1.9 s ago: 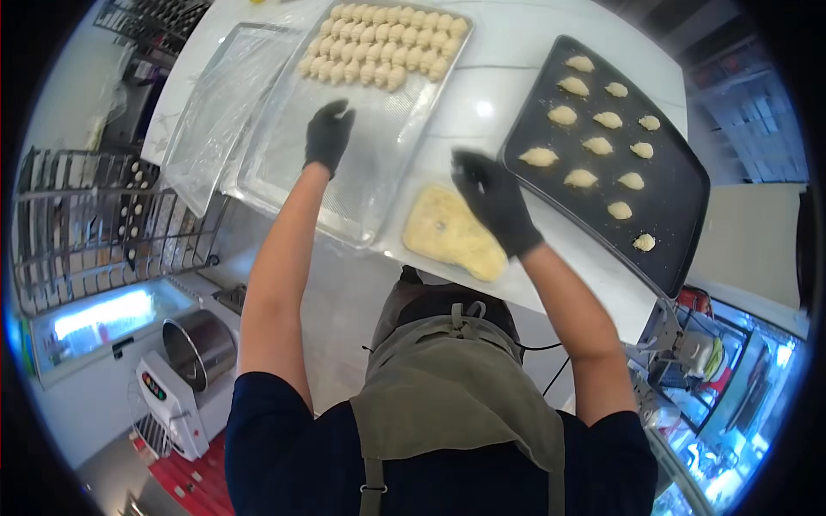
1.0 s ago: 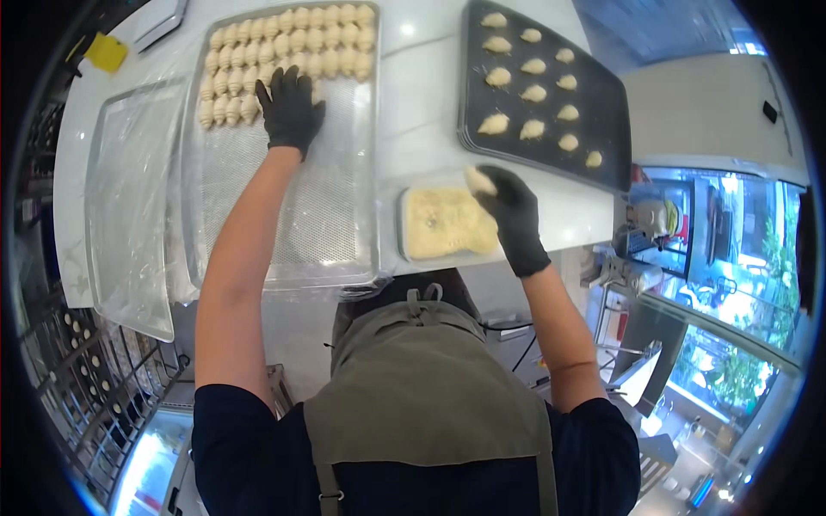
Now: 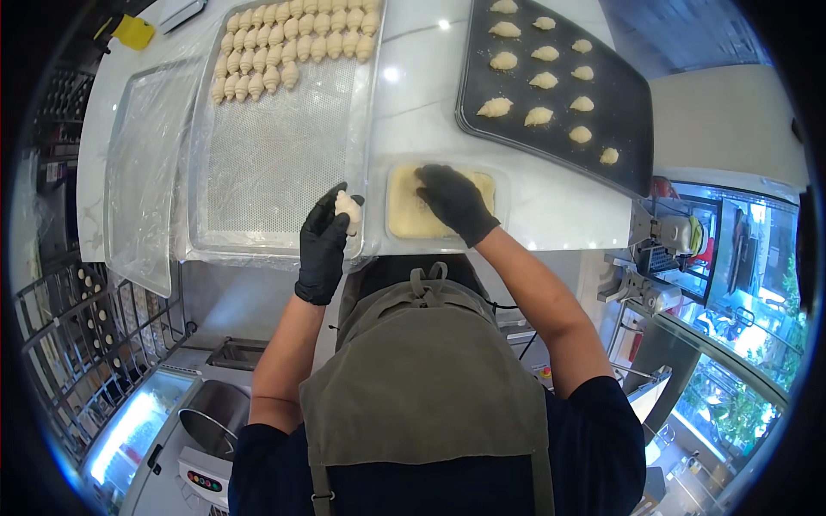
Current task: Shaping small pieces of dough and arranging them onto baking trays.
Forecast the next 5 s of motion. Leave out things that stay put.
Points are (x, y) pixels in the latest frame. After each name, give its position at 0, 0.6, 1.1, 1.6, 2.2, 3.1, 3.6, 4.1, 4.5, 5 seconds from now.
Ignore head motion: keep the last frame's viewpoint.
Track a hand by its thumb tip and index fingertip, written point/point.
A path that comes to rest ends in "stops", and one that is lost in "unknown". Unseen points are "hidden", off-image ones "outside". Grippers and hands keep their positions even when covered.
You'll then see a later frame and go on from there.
small rolled dough piece: (423, 183) (424, 192) (420, 191) (417, 190) (466, 206) (515, 224) (515, 218) (521, 221) (507, 222) (468, 213)
small rolled dough piece: (347, 210) (360, 211) (349, 212) (365, 220) (386, 206) hidden hidden hidden (466, 201) (446, 205)
left hand: (342, 216)/(340, 186) (357, 219)/(357, 191) (345, 218)/(345, 196) (358, 227)/(357, 204) (392, 224)/(391, 188) (445, 224)/(455, 206) (451, 222)/(457, 201) (450, 217)/(455, 203) (454, 209)/(461, 189) (434, 210)/(439, 187)
right hand: (419, 195)/(415, 179) (418, 199)/(420, 182) (409, 203)/(404, 178) (417, 203)/(412, 178) (458, 217)/(454, 194) (520, 243)/(520, 210) (525, 233)/(524, 199) (531, 235)/(529, 203) (513, 237)/(518, 206) (474, 228)/(482, 195)

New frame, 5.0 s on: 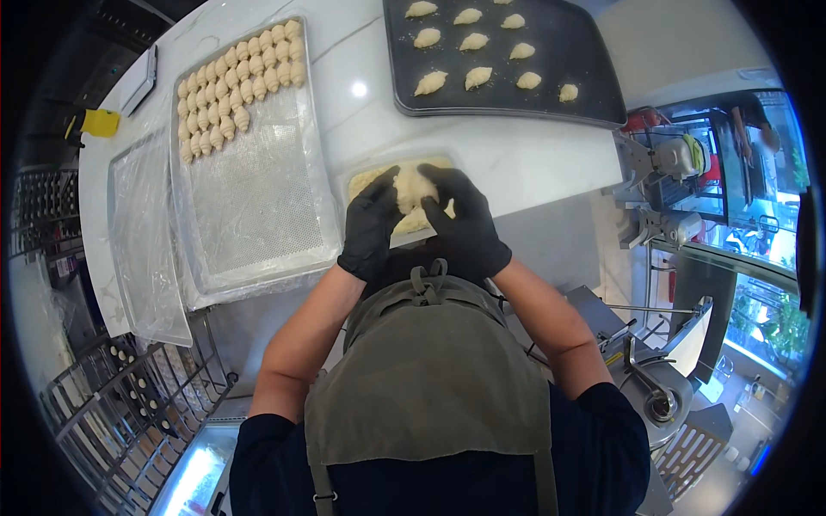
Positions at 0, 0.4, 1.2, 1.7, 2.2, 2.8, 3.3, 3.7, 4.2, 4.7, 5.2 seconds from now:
small rolled dough piece: (425, 188) (420, 208) (562, 99) (559, 61) stops
small rolled dough piece: (405, 188) (375, 188) (395, 183) (539, 25) (552, 31) stops
small rolled dough piece: (241, 119) (241, 119) (241, 119) (241, 119) (241, 119) (250, 116) (381, 132) (407, 174) hidden hidden hidden
small rolled dough piece: (228, 128) (228, 128) (228, 128) (228, 128) (228, 128) (241, 119) (257, 134) (261, 178) (320, 212) (354, 223) (363, 216)
left hand: (396, 197)/(399, 175) (383, 197)/(378, 168) (398, 205)/(399, 168) (537, 31)/(535, 20) (507, 34)/(507, 18) (232, 121)/(228, 117) (255, 143)/(249, 128) (262, 185)/(264, 164) (322, 225)/(301, 198) (347, 235)/(339, 211) (357, 231)/(348, 206)
right hand: (436, 201)/(432, 167) (432, 223)/(420, 192) (568, 107)/(563, 89) (594, 71)/(589, 63) (604, 107)/(600, 111) (249, 111)/(261, 116) (389, 160)/(388, 123) (416, 189)/(406, 169) (405, 196)/(400, 188) (395, 183)/(391, 176) (386, 189)/(378, 178)

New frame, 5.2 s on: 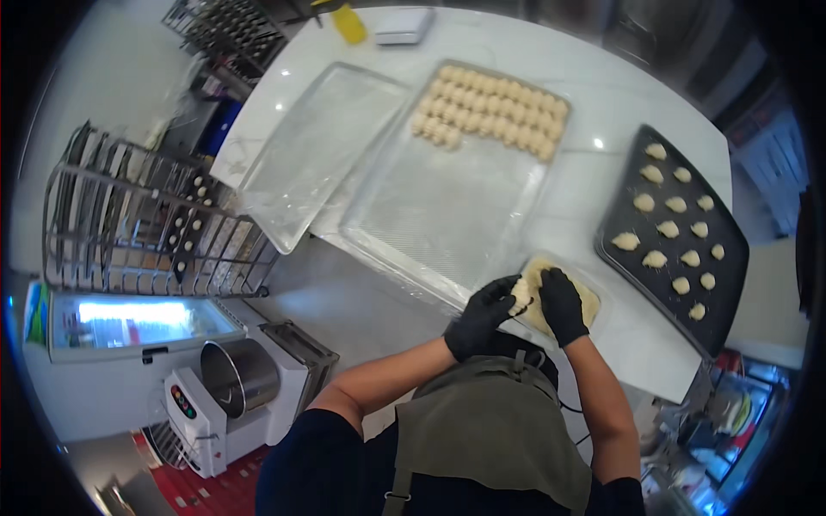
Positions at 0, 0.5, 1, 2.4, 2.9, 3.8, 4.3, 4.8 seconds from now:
small rolled dough piece: hidden hidden hidden (624, 356) (621, 361) (617, 357) (612, 348) (593, 307)
small rolled dough piece: (521, 295) (502, 288) (516, 293) hidden hidden (571, 322) (583, 312) (564, 304)
left hand: (511, 303)/(517, 279) (499, 297)/(498, 271) (506, 296)/(511, 277) (552, 329)/(570, 314) (560, 327)/(578, 321) (562, 326)/(572, 318) (574, 308)/(584, 302) (555, 302)/(567, 290)
right hand: (542, 286)/(542, 274) (516, 306)/(527, 299) (524, 305)/(529, 297) (611, 361)/(626, 336) (614, 367)/(627, 339) (615, 363)/(624, 336) (608, 353)/(618, 329) (585, 310)/(602, 288)

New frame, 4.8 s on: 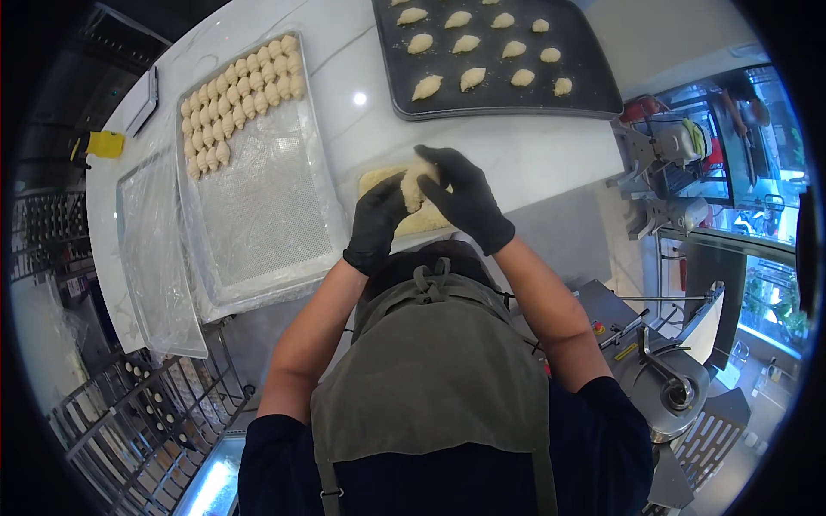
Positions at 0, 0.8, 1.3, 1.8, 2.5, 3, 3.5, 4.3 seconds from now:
small rolled dough piece: (425, 174) (427, 197) (423, 188) (423, 182) (435, 198) (539, 148) (580, 16) (557, 10)
small rolled dough piece: (410, 192) (376, 190) (380, 189) (395, 189) (384, 195) (383, 185) (503, 3) (528, 3)
left hand: (403, 197)/(408, 178) (382, 202)/(382, 181) (373, 190)/(374, 174) (391, 197)/(390, 175) (394, 203)/(390, 168) (395, 204)/(386, 161) (507, 16)/(496, 2) outside
right hand: (429, 182)/(426, 149) (432, 200)/(422, 186) (421, 203)/(405, 189) (430, 183)/(421, 159) (438, 206)/(436, 182) (538, 160)/(528, 144) (584, 18)/(578, 14) (555, 18)/(545, 6)

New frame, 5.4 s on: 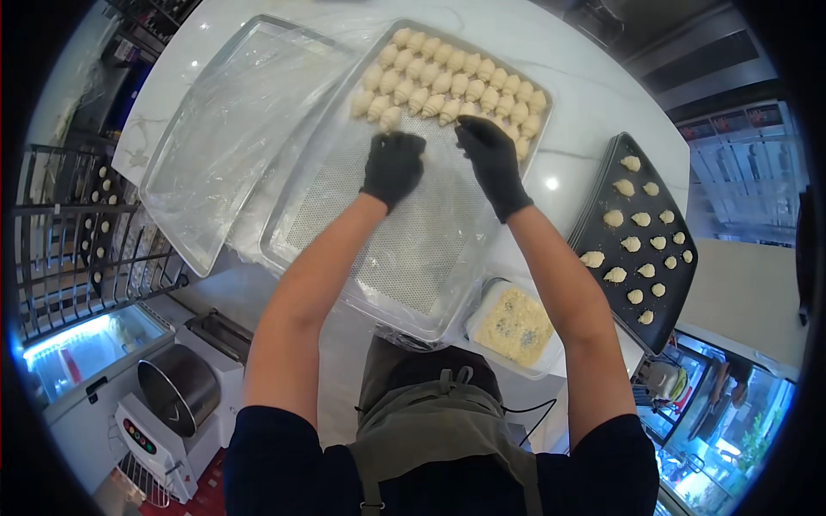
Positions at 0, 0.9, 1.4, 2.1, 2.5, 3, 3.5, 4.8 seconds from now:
small rolled dough piece: (421, 155) (344, 245) (487, 329) (454, 334) (469, 332) (464, 325) (507, 335) hidden
small rolled dough piece: (390, 119) (433, 174) (545, 341) hidden hidden hidden (558, 334) (580, 359)
left hand: (416, 160)/(420, 138) (363, 260)/(351, 225) (475, 329)/(474, 297) (446, 331)/(445, 306) (463, 325)/(466, 305) (457, 325)/(455, 297) (497, 340)/(502, 309) (506, 320)/(527, 306)
right hand: (463, 136)/(461, 126) (442, 182)/(435, 170) (539, 352)/(539, 333) (477, 316)/(483, 297) (483, 314)/(488, 296) (474, 313)/(480, 295) (562, 338)/(560, 311) (570, 367)/(582, 340)

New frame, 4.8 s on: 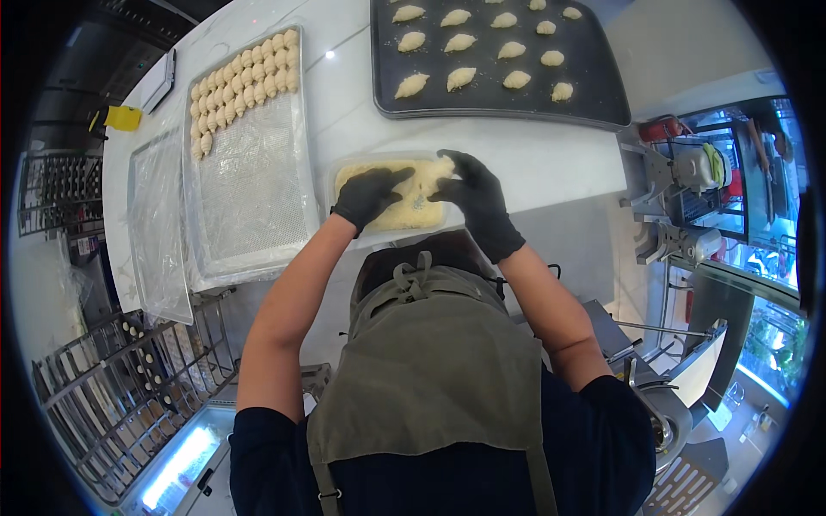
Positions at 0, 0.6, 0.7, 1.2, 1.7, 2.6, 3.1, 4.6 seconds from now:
small rolled dough piece: hidden (391, 174) (388, 174) (400, 178) (377, 177) (349, 190) (382, 172) hidden
small rolled dough piece: (441, 172) (442, 172) (430, 180) (417, 175) (430, 173) (413, 180) (416, 179) (447, 173)
left hand: (393, 197)/(404, 172) (393, 189)/(390, 166) (370, 185)/(371, 166) (397, 191)/(391, 163) (377, 197)/(373, 155) (353, 176)/(351, 157) (385, 190)/(380, 163) (391, 186)/(391, 182)
right hand: (445, 188)/(442, 154) (446, 187)/(439, 160) (432, 189)/(426, 166) (421, 185)/(419, 174) (438, 180)/(432, 162) (410, 185)/(404, 167) (420, 189)/(411, 174) (458, 178)/(450, 158)

